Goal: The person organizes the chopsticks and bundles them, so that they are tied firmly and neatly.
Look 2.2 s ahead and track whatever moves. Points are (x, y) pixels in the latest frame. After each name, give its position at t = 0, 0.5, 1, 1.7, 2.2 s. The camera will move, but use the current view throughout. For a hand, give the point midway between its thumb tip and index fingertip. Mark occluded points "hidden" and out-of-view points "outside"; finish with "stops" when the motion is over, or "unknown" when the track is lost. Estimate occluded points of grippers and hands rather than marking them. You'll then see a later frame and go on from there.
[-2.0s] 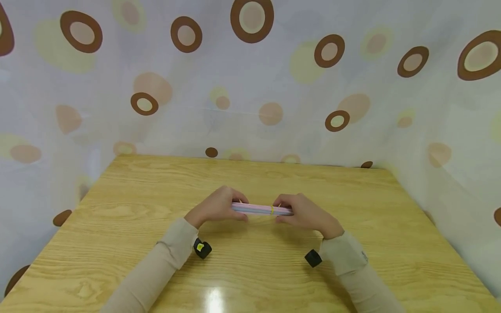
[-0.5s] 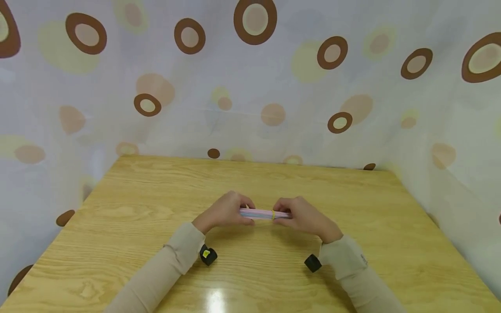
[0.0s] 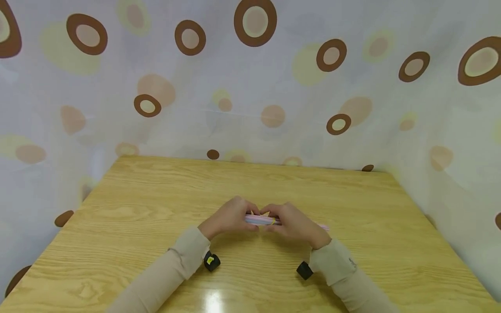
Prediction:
bundle of pastel chopsticks: (277, 223) (276, 224) (266, 207) (262, 211) (260, 216)
yellow rubber band: (273, 221) (272, 223) (257, 206) (253, 210) (252, 215)
left hand: (265, 221) (266, 223) (248, 207) (237, 211) (234, 213)
right hand: (266, 220) (266, 218) (285, 212) (288, 215) (286, 218)

